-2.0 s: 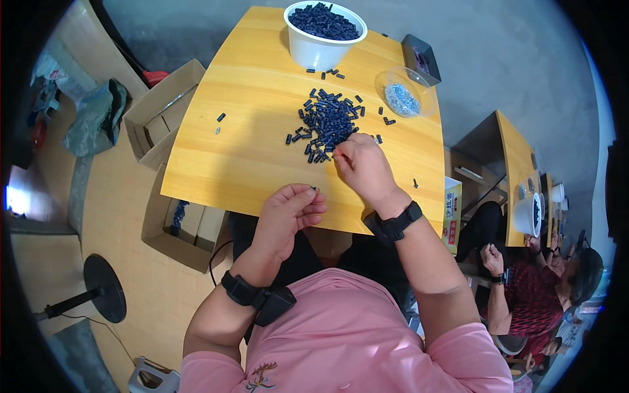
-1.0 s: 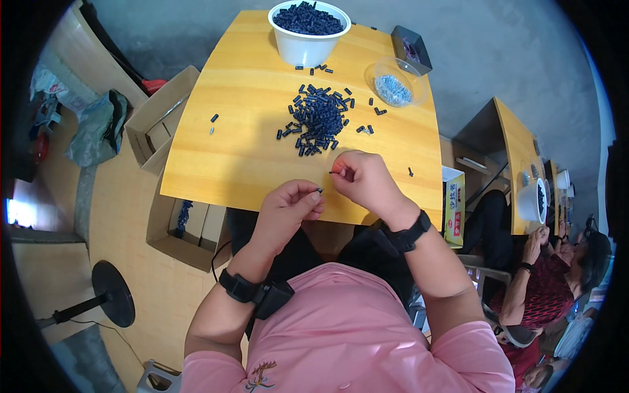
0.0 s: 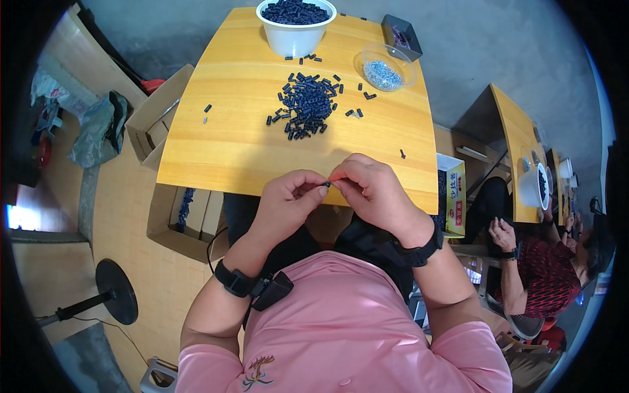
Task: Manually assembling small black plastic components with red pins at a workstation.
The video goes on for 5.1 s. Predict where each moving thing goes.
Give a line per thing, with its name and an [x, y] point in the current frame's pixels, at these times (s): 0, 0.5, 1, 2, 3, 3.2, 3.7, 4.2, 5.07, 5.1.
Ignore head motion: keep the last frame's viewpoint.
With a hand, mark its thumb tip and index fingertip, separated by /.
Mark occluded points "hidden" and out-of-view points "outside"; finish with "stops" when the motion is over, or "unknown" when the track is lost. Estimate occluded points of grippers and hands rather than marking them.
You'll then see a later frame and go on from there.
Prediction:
small black plastic sleeve: [325, 185] [324, 181] [320, 168] [322, 184] hidden hidden hidden hidden hidden hidden
small black plastic pin: [329, 183] [328, 181] [323, 165] hidden hidden hidden hidden hidden hidden hidden
left hand: [324, 191]/[325, 184] [321, 187]/[320, 180] [316, 173]/[319, 171] [320, 185]/[329, 191] [319, 212]/[327, 215] [316, 215]/[324, 220] [310, 208]/[321, 210] [312, 206]/[320, 206] [223, 210]/[231, 210] [210, 209]/[218, 210]
right hand: [342, 184]/[338, 179] [336, 181]/[334, 175] [326, 186]/[325, 160] [329, 197]/[327, 175] [322, 224]/[324, 212] [320, 227]/[322, 214] [318, 216]/[324, 206] [319, 214]/[324, 209] [322, 216]/[331, 210] [321, 215]/[330, 210]

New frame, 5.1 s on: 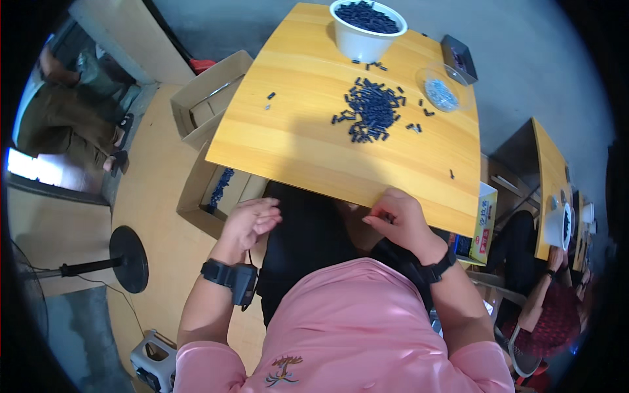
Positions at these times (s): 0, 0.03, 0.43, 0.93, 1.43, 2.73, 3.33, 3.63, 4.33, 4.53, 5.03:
small black plastic sleeve: hidden hidden hidden hidden hidden [364, 182] [361, 180] [360, 179] [370, 184] [376, 185] [391, 186]
tiny translucent blue insert: [414, 129] [414, 129] [414, 129] [414, 129] [414, 129] [414, 129] [414, 128] [413, 137] [410, 163] [408, 173] [402, 184]
left hand: [267, 200]/[274, 202] [253, 198]/[260, 199] [195, 182]/[195, 177] [337, 163]/[341, 155] [348, 172]/[352, 165] [362, 184]/[367, 183] [357, 180]/[361, 181] [356, 180]/[361, 181] [368, 186]/[370, 183] [373, 190]/[376, 185] [389, 192]/[391, 186]
right hand: [369, 221]/[379, 217] [369, 220]/[379, 216] [369, 213]/[379, 210] [364, 218]/[372, 214] [383, 145]/[391, 137] [390, 195]/[393, 184] [416, 134]/[418, 134] [419, 150]/[419, 151] [418, 165]/[420, 161] [405, 179]/[408, 176] [402, 184]/[399, 178]

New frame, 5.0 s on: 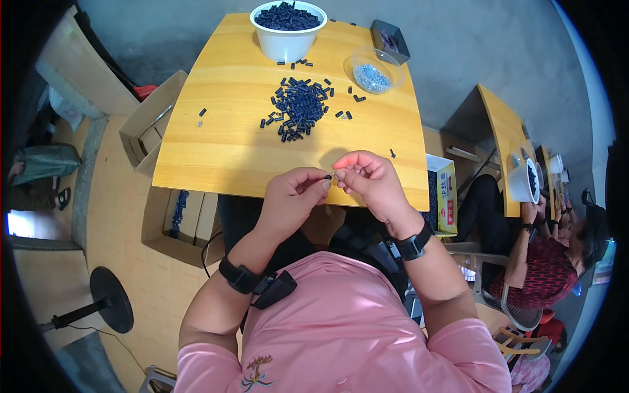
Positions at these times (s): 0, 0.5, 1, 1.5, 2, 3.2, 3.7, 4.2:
left hand: [327, 183]/[329, 177] [327, 186]/[327, 179] [324, 185]/[325, 179] [317, 175]/[322, 176] [312, 173]/[320, 175] [325, 190]/[331, 190] [324, 191]/[329, 187] [324, 190]/[327, 180]
right hand: [339, 173]/[334, 168] [343, 185]/[335, 176] [337, 178]/[332, 167] [320, 193]/[310, 166] [321, 187]/[310, 166] [336, 184]/[333, 180] [335, 182]/[331, 179] [330, 181]/[326, 178]

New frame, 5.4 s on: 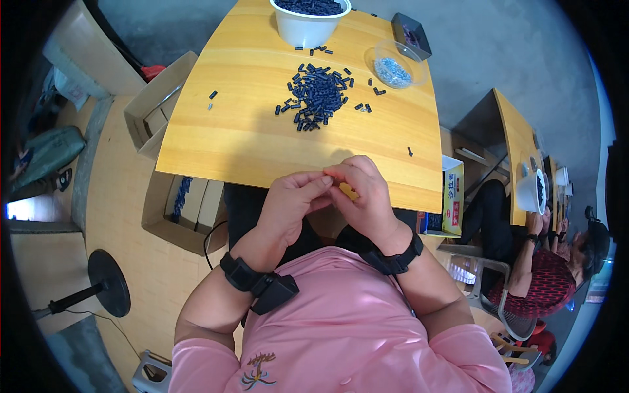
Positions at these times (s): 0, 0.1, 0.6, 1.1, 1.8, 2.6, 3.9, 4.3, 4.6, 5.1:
small black plastic sleeve: hidden hidden [288, 145] [290, 143] [332, 158] [341, 168] stops
small black plastic pin: hidden hidden hidden [334, 151] [345, 150] [349, 168] hidden hidden hidden hidden
left hand: [326, 177]/[334, 178] [321, 172]/[329, 173] [286, 148]/[292, 147] [287, 146]/[293, 145] [328, 161]/[328, 160] [337, 175]/[340, 167] [338, 178]/[338, 172] [335, 174]/[333, 169] [333, 173]/[331, 166] [338, 175]/[336, 169]
right hand: [335, 189]/[332, 171] [332, 187]/[329, 169] [327, 129]/[329, 130] [346, 151]/[347, 151] [350, 152]/[351, 149] [356, 165]/[352, 157] [348, 169]/[349, 166] [345, 161]/[344, 160] [345, 159]/[348, 163] [345, 163]/[348, 164]

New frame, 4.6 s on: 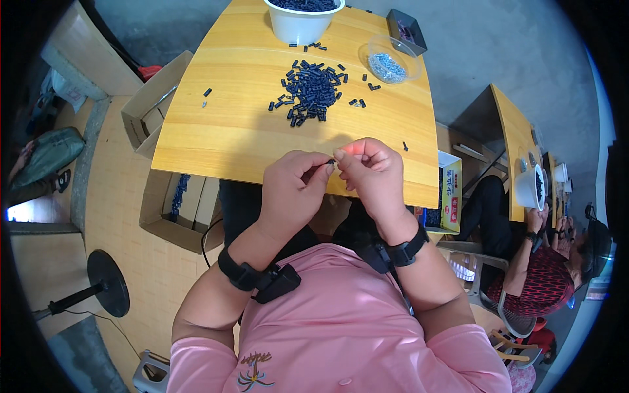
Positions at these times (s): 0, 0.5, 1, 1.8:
left hand: [327, 168]/[325, 161] [331, 170]/[330, 163] [327, 165]/[325, 157] [323, 171]/[333, 177]
right hand: [338, 153]/[341, 157] [339, 157]/[342, 158] [333, 151]/[333, 153] [329, 183]/[331, 161]

